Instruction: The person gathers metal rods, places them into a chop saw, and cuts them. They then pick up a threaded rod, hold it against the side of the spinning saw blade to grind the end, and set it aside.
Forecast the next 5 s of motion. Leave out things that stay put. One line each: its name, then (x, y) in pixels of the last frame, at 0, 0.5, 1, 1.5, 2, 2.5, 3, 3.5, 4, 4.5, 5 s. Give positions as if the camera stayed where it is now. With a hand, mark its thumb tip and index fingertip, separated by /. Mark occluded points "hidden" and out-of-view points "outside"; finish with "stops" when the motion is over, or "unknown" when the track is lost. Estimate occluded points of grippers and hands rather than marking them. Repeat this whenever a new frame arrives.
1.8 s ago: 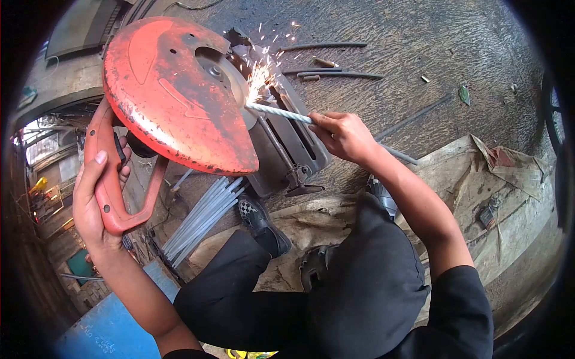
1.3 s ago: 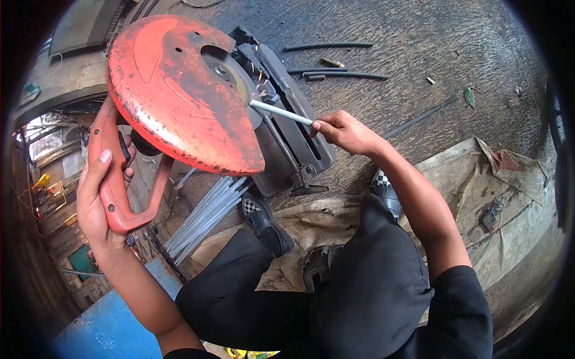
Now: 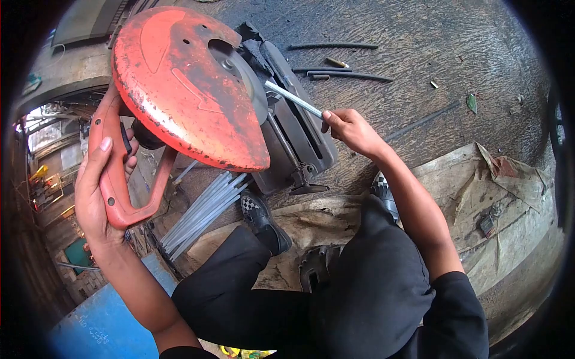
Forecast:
threaded metal rod: (325, 117) (322, 129) (323, 127) (324, 125) (321, 130) (323, 125) (325, 125) (315, 134) (316, 131) (322, 131) (316, 131)
right hand: (323, 113)/(326, 130) (313, 127)/(322, 133) (315, 131)/(322, 130) (320, 124)/(327, 130) (312, 129)/(318, 137) (314, 128)/(318, 129) (323, 122)/(316, 130) (307, 134)/(308, 145) (310, 138)/(310, 133) (316, 123)/(314, 143) (307, 130)/(311, 132)

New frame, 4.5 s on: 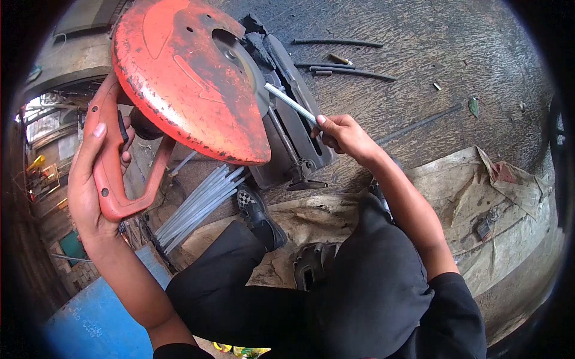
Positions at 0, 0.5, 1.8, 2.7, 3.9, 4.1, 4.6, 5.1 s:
threaded metal rod: (323, 127) (317, 126) (366, 47) (373, 56) (371, 45) (374, 51) (361, 50) (362, 50)
right hand: (318, 118)/(315, 139) (308, 125)/(312, 128) (318, 67)/(318, 61) (319, 73)/(321, 65) (309, 63)/(313, 57) (317, 70)/(323, 64) stops

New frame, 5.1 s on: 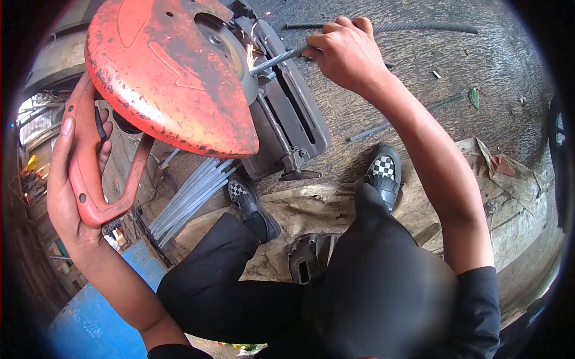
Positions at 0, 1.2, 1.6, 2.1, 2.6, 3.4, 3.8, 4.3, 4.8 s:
threaded metal rod: (359, 31) (356, 75) (353, 78) (353, 83) (357, 78) (348, 86) (352, 86) (357, 78) (346, 33)
left hand: (67, 124)/(86, 112) (77, 127)/(95, 111) (70, 131)/(92, 114) (65, 137)/(82, 123) (67, 135)/(83, 122) (71, 132)/(86, 116) (69, 135)/(87, 121) (70, 132)/(88, 116) (72, 134)/(88, 122)
right hand: (312, 50)/(313, 44) (335, 79)/(344, 75) (317, 74)/(331, 78) (313, 81)/(323, 81) (313, 76)/(321, 77) (310, 79)/(315, 84) (308, 81)/(315, 81) (313, 79)/(319, 79) (308, 52)/(305, 45)

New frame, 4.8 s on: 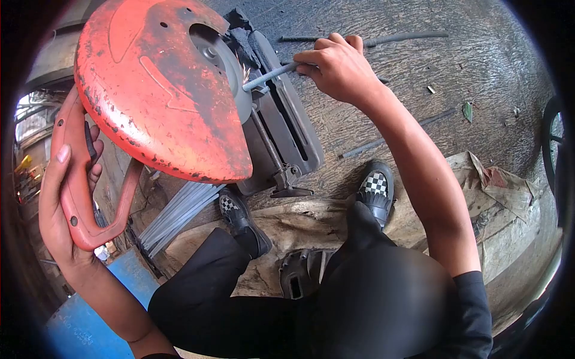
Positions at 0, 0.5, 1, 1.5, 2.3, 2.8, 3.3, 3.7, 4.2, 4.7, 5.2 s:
threaded metal rod: (343, 49) (345, 50) (347, 50) (349, 51) (348, 55) (347, 53) (349, 54) (348, 50) (345, 45) (354, 58) (346, 160)
left hand: (60, 150)/(78, 135) (60, 150)/(75, 134) (62, 150)/(78, 132) (58, 150)/(77, 134) (62, 152)/(79, 134) (57, 154)/(77, 135) (58, 153)/(77, 136) (58, 149)/(74, 134) (56, 150)/(72, 134) (59, 149)/(74, 132) (57, 145)/(77, 121)
right hand: (304, 68)/(301, 61) (304, 67)/(302, 63) (309, 65)/(307, 59) (305, 69)/(304, 64) (314, 66)/(310, 61) (307, 68)/(304, 64) (308, 73)/(305, 67) (311, 65)/(307, 56) (303, 64)/(299, 56) (307, 78)/(310, 74) (341, 151)/(333, 174)

